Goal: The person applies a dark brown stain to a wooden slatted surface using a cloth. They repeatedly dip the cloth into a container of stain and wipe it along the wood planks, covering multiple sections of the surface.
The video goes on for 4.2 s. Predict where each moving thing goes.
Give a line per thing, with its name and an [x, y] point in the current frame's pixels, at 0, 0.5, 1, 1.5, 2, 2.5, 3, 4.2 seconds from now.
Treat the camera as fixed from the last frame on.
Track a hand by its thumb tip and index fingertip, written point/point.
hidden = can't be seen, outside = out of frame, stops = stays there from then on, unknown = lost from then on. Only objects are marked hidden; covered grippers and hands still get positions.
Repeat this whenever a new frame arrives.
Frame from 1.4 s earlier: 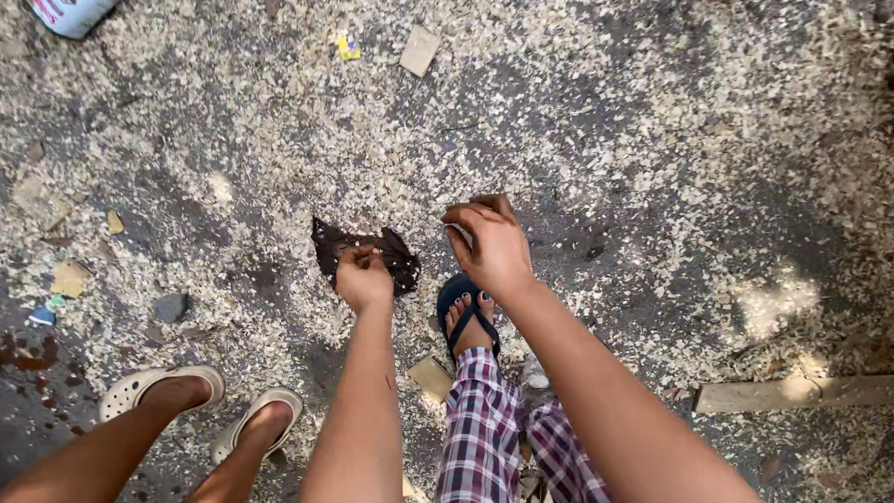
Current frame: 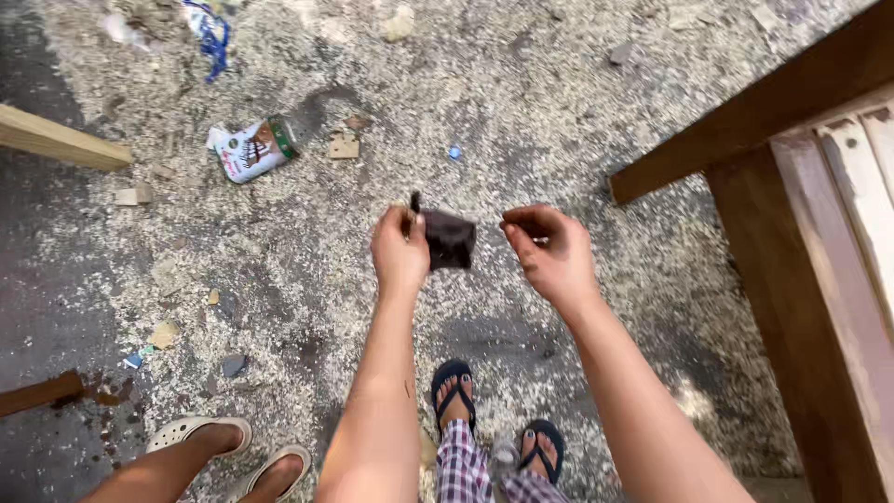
wooden-handled paintbrush: hidden outside outside outside outside outside outside [750, 277]
dark stain-soaked cloth: [444, 238] [580, 143] outside outside outside outside outside outside
left hand: [420, 207]/[414, 213] [532, 134]/[520, 125] [677, 105]/[664, 111] [835, 207]/[805, 199] outside outside outside outside
right hand: [509, 219]/[506, 209] [666, 184]/[664, 168] [753, 243]/[748, 228] [837, 321]/[874, 298] [888, 416]/outside [869, 371]/[882, 380] outside [694, 298]/[675, 294]

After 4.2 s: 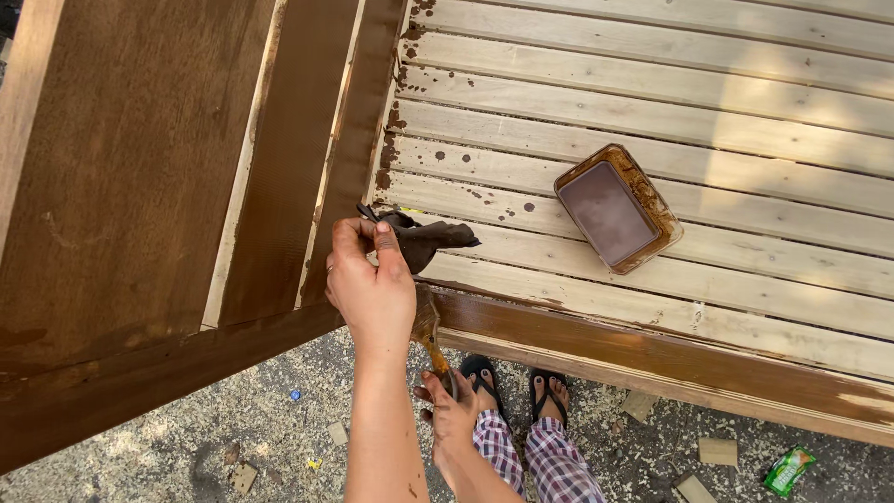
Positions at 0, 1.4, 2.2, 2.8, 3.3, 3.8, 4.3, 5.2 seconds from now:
dark stain-soaked cloth: [416, 240] [543, 296] [595, 267] [623, 202] [650, 177] [635, 195] [663, 180] [432, 277]
rectangular plastic stain container: [616, 208] [616, 208] [616, 208] [604, 207] [630, 167] stops
left hand: [381, 226]/[376, 239] [489, 277]/[497, 269] [563, 273]/[550, 269] [579, 247]/[556, 234] [585, 212]/[561, 203] [625, 189]/[620, 182] [566, 253]/[557, 240] [415, 342]/[372, 314]
right hand: [432, 372]/[433, 365] [567, 288]/[546, 276] [593, 255]/[608, 228] [622, 222]/[634, 204] [635, 182]/[659, 177] [645, 184]/[651, 188] [678, 166]/[666, 171] [439, 296]/[434, 272]

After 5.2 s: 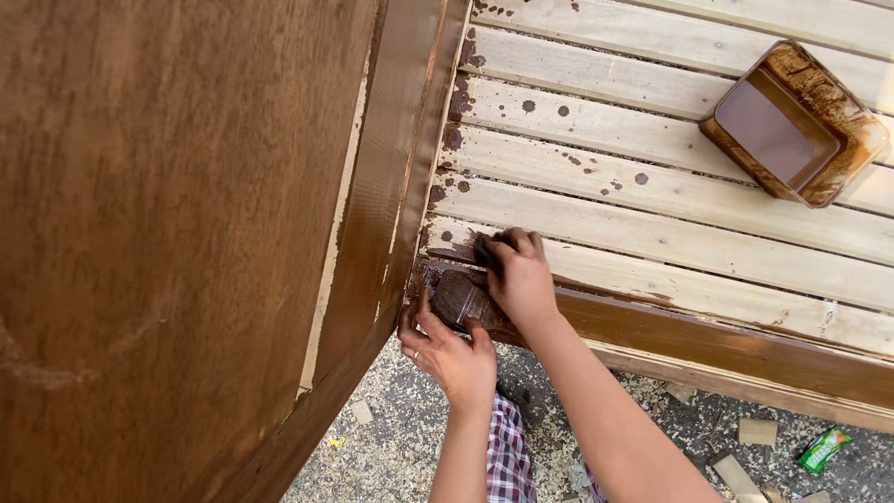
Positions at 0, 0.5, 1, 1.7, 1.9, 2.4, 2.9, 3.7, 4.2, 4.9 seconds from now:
wooden-handled paintbrush: [467, 307] [467, 307] [467, 307] [467, 307] [467, 307] [467, 307] [467, 307] [467, 307] [551, 314] [469, 203]
dark stain-soaked cloth: [487, 250] [476, 234] [708, 312] [647, 284] [434, 232] [432, 250] [436, 233] [430, 255] [583, 254] hidden
left hand: [471, 326]/[422, 294] [455, 292]/[443, 260] [453, 280]/[445, 255] [442, 286]/[437, 263] [433, 303]/[431, 280] [436, 301]/[435, 279] [433, 310]/[434, 287] [430, 331]/[428, 307] [525, 337]/[543, 308] [480, 202]/[457, 179]
right hand: [496, 272]/[491, 244] [481, 254]/[486, 236] [690, 312]/[707, 308] [637, 284]/[648, 281] [435, 250]/[443, 226] [435, 267]/[425, 243] [435, 259]/[431, 235] [435, 266]/[435, 249] [579, 251]/[581, 242] [430, 277]/[435, 261]

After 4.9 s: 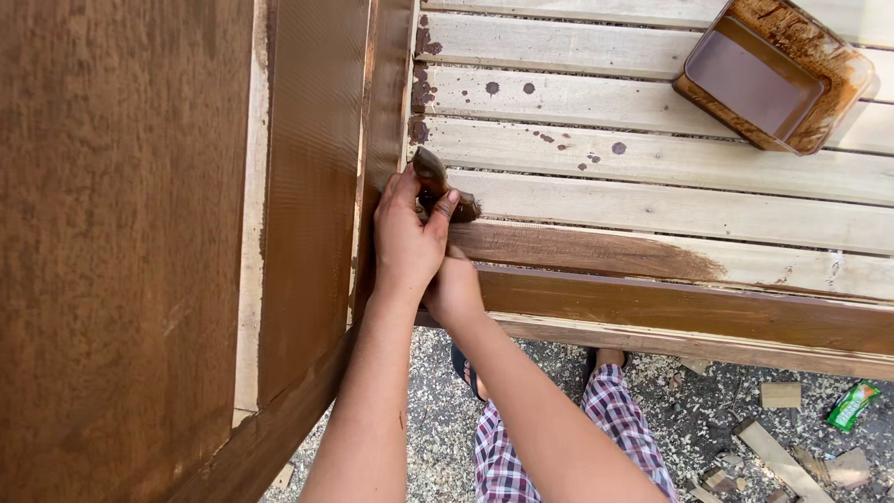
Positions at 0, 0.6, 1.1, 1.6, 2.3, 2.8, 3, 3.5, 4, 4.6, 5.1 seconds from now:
wooden-handled paintbrush: [444, 193] [432, 190] [425, 208] [476, 222] [528, 246] [506, 243] [519, 257] [505, 225] [552, 256] [581, 286] [565, 297]
dark stain-soaked cloth: hidden hidden [566, 302] [682, 292] [592, 326] [461, 315] [638, 332] [501, 311] [527, 317] [620, 310] [778, 280]
left hand: [454, 190]/[428, 170] [456, 186]/[434, 164] [458, 203]/[439, 180] [466, 236]/[463, 205] [472, 250]/[481, 239] [461, 261]/[456, 243] [469, 265]/[474, 253] [466, 238]/[464, 220] [495, 263]/[498, 255] [547, 292]/[546, 269] [545, 292]/[531, 274]
right hand: [419, 273]/[421, 257] [417, 313]/[410, 288] [572, 314]/[569, 293] [683, 304]/[687, 291] [625, 348]/[596, 322] [483, 324]/[466, 306] [671, 349]/[647, 329] [523, 326]/[510, 299] [555, 351]/[533, 319] [625, 330]/[623, 311] [787, 288]/[795, 278]

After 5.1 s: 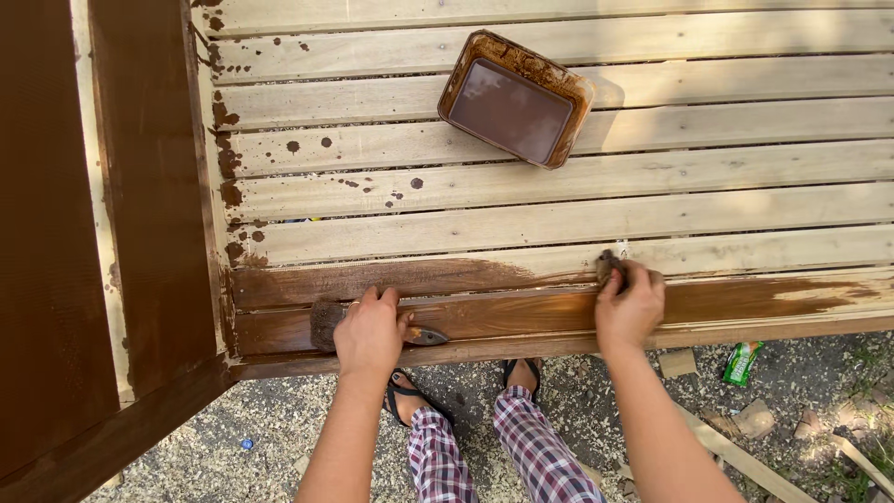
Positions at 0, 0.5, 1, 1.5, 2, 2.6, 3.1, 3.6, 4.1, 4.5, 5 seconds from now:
dark stain-soaked cloth: [610, 270] [527, 128] [544, 105] [506, 274] [413, 275] [479, 291] [409, 278] [547, 181] [559, 107] [390, 228] [614, 219]
left hand: [405, 318]/[391, 304] [363, 267]/[336, 198] [375, 280]/[344, 200] [368, 289]/[336, 207] [376, 294]/[343, 214] [376, 296]/[341, 213] [374, 295]/[340, 214] [378, 291]/[351, 212] [384, 281]/[357, 198] [352, 290]/[276, 240] [342, 298]/[289, 281]
right hand: [618, 275]/[623, 266] [532, 143]/[537, 126] [549, 109]/[557, 83] [515, 288]/[508, 268] [416, 293]/[411, 270] [485, 312]/[481, 283] [423, 300]/[422, 267] [560, 194]/[560, 173] [575, 115]/[572, 98] [393, 231]/[390, 214] [611, 228]/[615, 216]

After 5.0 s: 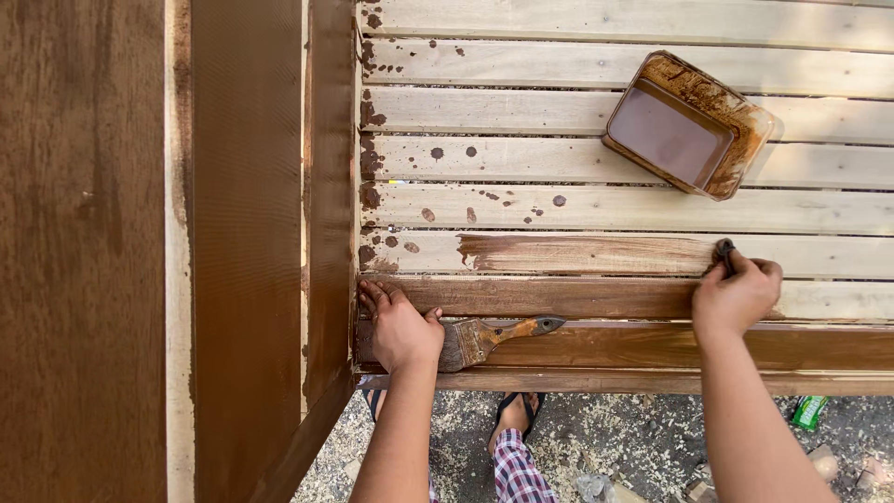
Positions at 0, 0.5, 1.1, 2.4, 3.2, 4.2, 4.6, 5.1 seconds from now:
dark stain-soaked cloth: [724, 256] [513, 271] [507, 253] [381, 227] [382, 243] [383, 253] [376, 228] [383, 229]
left hand: [438, 311]/[387, 289] [433, 317]/[404, 316] [435, 316]/[400, 308] [439, 314]/[404, 287] [446, 308]/[402, 281] [440, 302]/[395, 272] [393, 338]/[385, 318] [394, 389]/[390, 363]
right hand: [720, 264]/[725, 252] [522, 283]/[514, 271] [521, 268]/[510, 252] [390, 246]/[376, 231] [397, 273]/[380, 257] [383, 254]/[379, 243] [371, 230]/[377, 222] [373, 238]/[373, 230]

